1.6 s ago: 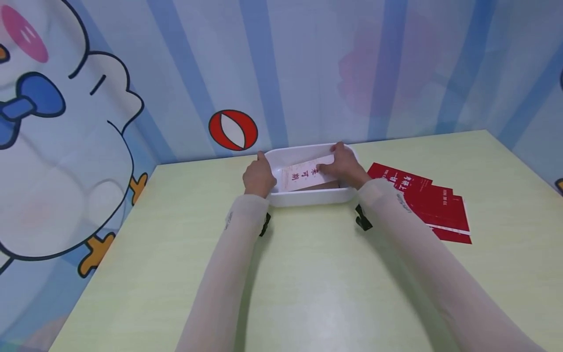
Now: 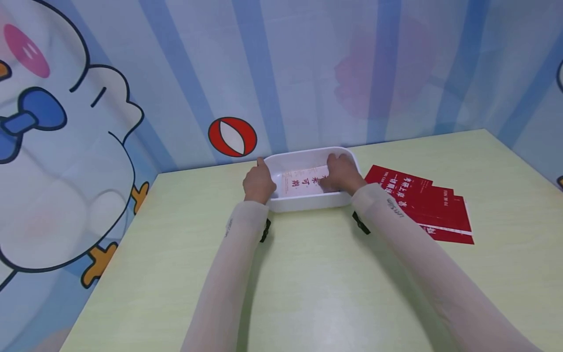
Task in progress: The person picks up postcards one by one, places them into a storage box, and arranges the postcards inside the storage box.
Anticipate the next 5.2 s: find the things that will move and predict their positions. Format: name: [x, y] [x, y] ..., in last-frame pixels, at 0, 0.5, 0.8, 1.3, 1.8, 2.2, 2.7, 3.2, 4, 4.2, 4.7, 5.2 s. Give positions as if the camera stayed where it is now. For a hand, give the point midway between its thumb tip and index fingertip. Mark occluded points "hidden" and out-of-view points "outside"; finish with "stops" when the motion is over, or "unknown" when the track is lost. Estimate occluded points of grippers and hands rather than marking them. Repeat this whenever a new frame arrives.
right hand: [321, 175] [320, 174] [320, 170] [320, 164] [322, 155] [333, 145] [351, 141] [367, 143] [379, 157] [384, 159] [390, 164] [396, 172]

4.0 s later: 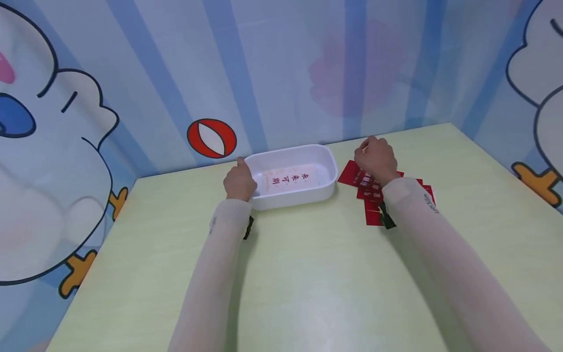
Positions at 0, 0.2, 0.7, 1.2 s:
right hand: [355, 153] [359, 155] [365, 159] [371, 166]

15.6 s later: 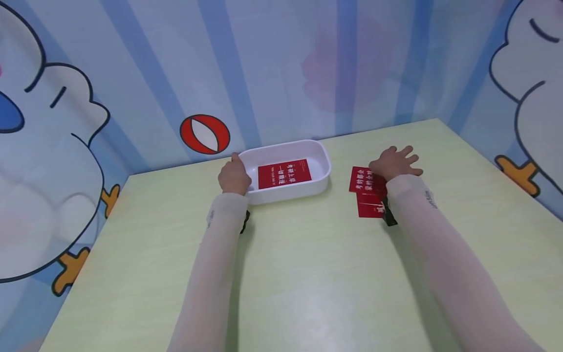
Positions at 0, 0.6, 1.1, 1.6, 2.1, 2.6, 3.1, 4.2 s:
red postcard reading 考的都会 蒙的全对: [372, 181] [375, 182] [376, 183] [372, 179] [371, 173] [372, 164] [358, 154] hidden
right hand: [376, 161] [374, 165] [377, 164] [373, 166] [370, 162] [372, 158] [359, 150] unknown

